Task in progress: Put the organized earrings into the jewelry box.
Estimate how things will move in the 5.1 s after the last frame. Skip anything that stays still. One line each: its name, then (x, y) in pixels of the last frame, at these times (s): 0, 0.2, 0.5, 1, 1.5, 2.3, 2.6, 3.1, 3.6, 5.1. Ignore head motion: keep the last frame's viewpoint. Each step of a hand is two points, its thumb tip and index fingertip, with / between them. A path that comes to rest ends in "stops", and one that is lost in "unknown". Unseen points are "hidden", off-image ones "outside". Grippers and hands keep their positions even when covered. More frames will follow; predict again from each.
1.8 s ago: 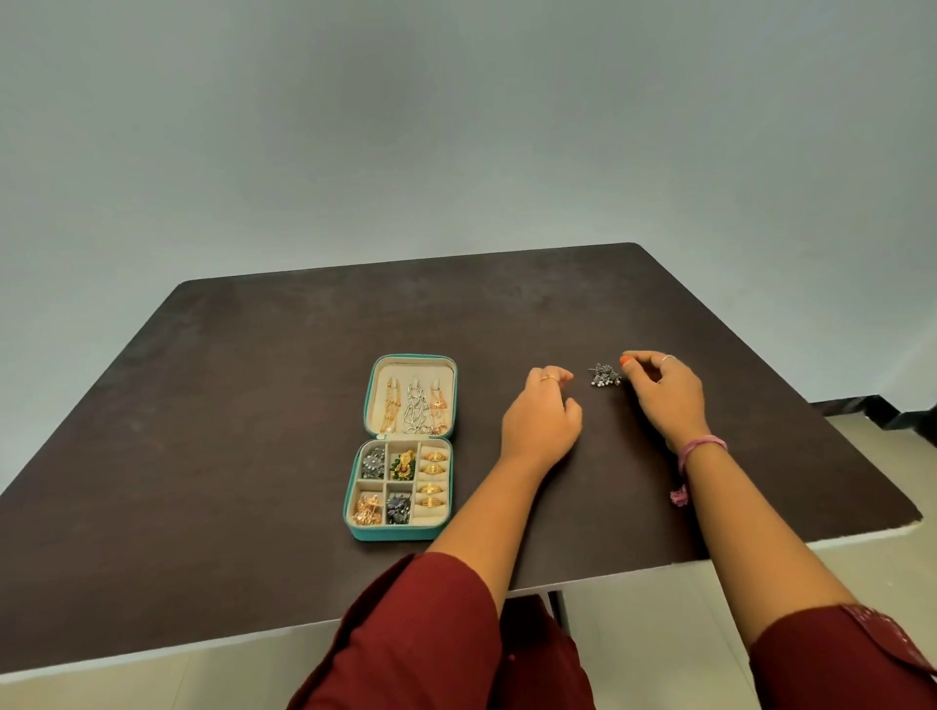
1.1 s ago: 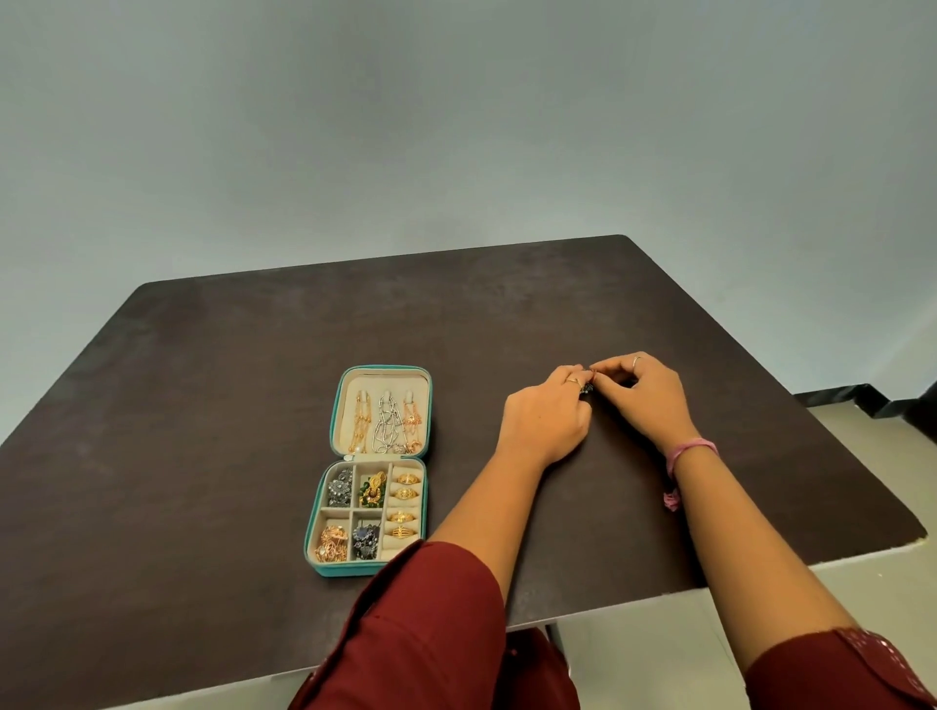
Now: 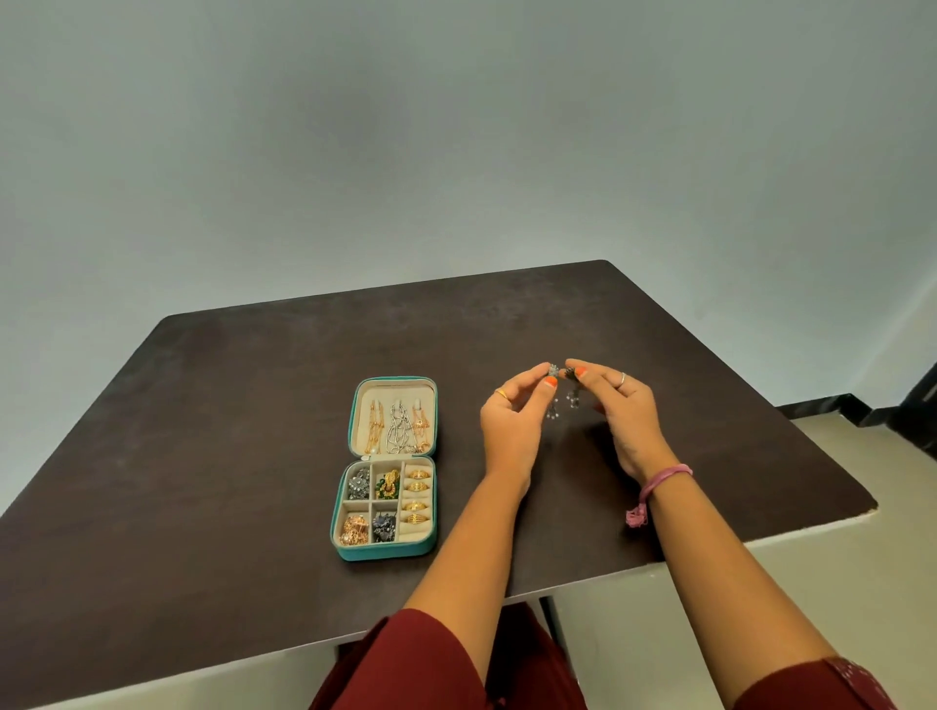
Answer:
silver dangling earring: (553, 392) (536, 380) (513, 370) (478, 367) (439, 360) (364, 413) (365, 435) (365, 463) (371, 478) hidden
silver dangling earring: (572, 389) (560, 383) (541, 365) (512, 371) (470, 361) (387, 400) (384, 416) (369, 448) (368, 472) hidden
left hand: (551, 385)/(546, 369) (540, 365)/(534, 351) (510, 347)/(501, 331) (478, 337)/(469, 308) (411, 338)/(426, 309) (343, 392)/(358, 369) (345, 420)/(359, 398) (353, 453)/(366, 428) (369, 458)/(372, 440) (373, 465)/(368, 443)
right hand: (579, 372)/(567, 364) (590, 350)/(559, 349) (544, 344)/(534, 325) (515, 331)/(501, 312) (502, 311)/(465, 314) (412, 358)/(381, 357) (391, 387)/(379, 374) (371, 422)/(365, 407) (371, 443)/(367, 435) (390, 460)/(386, 461)

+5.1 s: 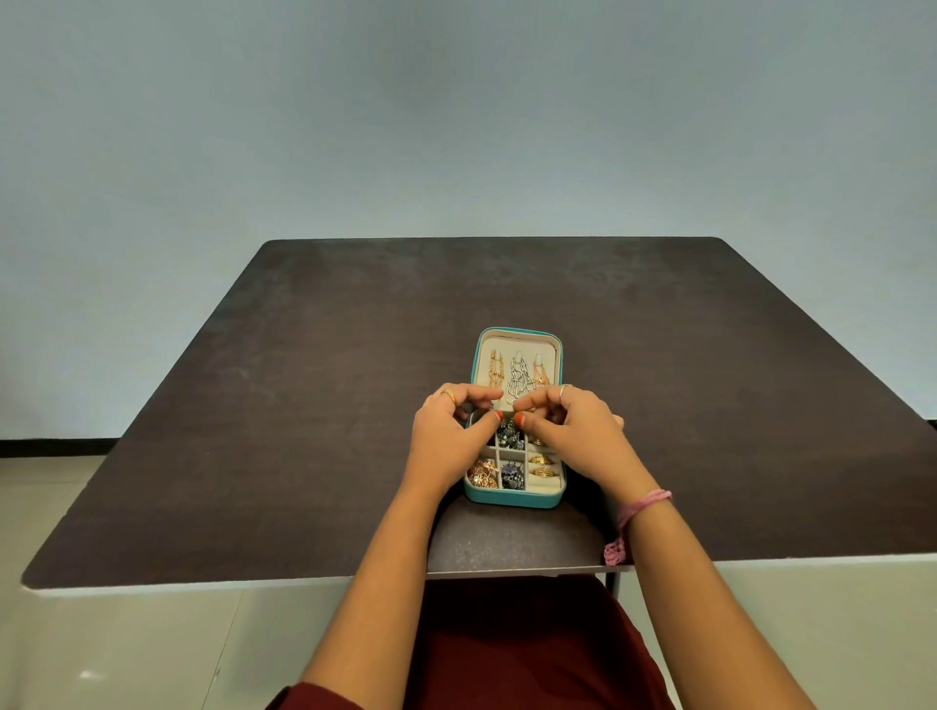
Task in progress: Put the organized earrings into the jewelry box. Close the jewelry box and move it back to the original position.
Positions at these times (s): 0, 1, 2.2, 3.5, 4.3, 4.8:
teal jewelry box: (515, 429) (515, 429) (554, 386) (556, 390) (560, 420) (560, 419)
left hand: (499, 413)/(503, 390) (475, 398)/(483, 383) (492, 350)/(518, 345) (499, 352)/(503, 346) (497, 372)/(502, 359) (498, 407)/(497, 355)
right hand: (518, 411)/(515, 411) (532, 396)/(531, 387) (609, 344)/(582, 344) (623, 339)/(584, 332) (587, 369)/(577, 354) (550, 452)/(574, 358)

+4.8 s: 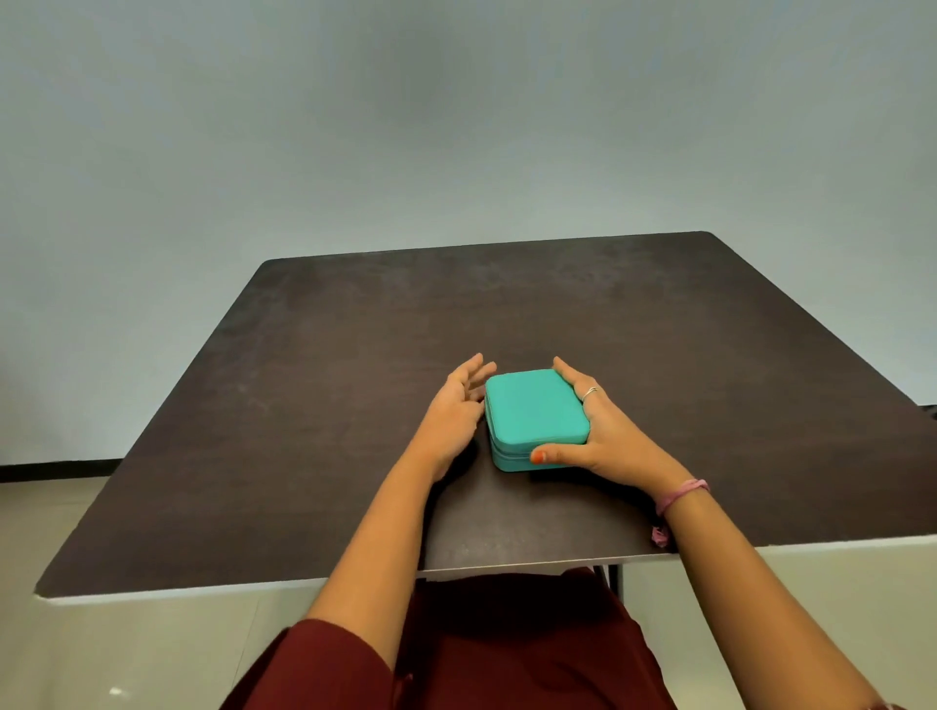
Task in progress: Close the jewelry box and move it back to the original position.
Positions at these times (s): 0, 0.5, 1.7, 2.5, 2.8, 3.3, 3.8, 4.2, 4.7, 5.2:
teal jewelry box: (536, 419) (535, 419) (533, 417) (535, 419) (535, 416) (537, 417) (539, 418) (539, 417) (537, 418) (490, 398)
left hand: (482, 410)/(480, 359) (467, 384)/(508, 379) (456, 434)/(472, 423) (459, 403)/(457, 398) (504, 402)/(482, 380) (511, 407)/(483, 379) (512, 409)/(489, 381) (512, 405)/(489, 382) (496, 423)/(491, 402) (444, 405)/(466, 376)
right hand: (528, 451)/(552, 359) (529, 469)/(548, 362) (523, 463)/(551, 364) (551, 459)/(599, 418) (508, 472)/(526, 468) (598, 444)/(603, 458) (566, 377)/(555, 378) (567, 380)/(559, 352) (590, 445)/(580, 399) (536, 439)/(530, 374)

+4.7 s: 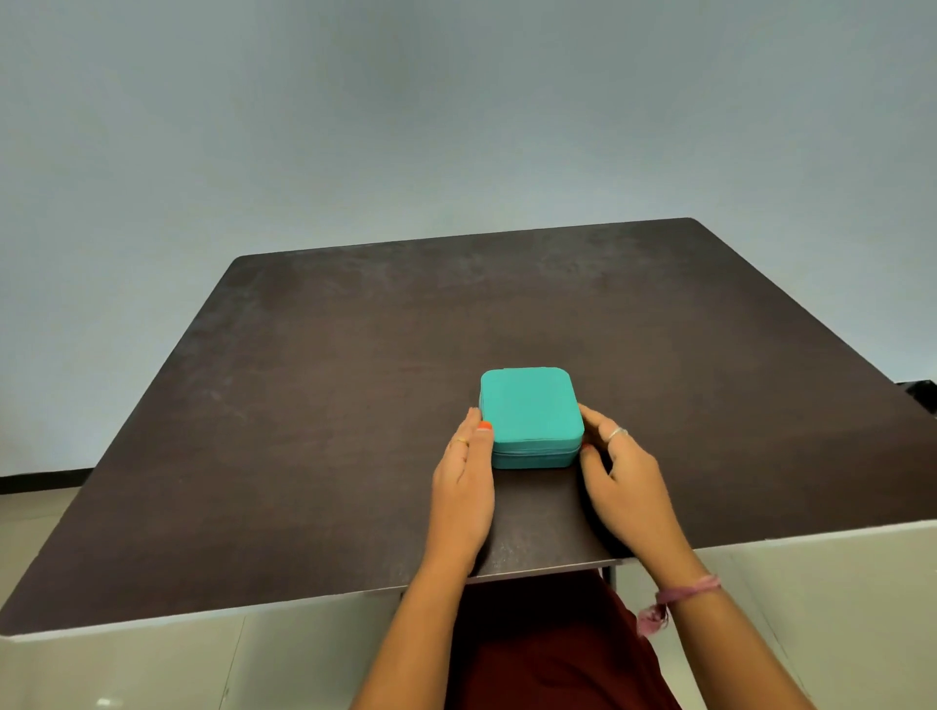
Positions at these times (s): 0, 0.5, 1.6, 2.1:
teal jewelry box: (530, 417) (481, 399) (210, 341) (204, 337)
left hand: (488, 424)/(481, 401) (432, 407)/(455, 376) (160, 341)/(188, 335) (149, 349)/(147, 347)
right hand: (584, 442)/(573, 395) (529, 439)/(521, 371) (257, 372)/(256, 326) (263, 375)/(262, 329)

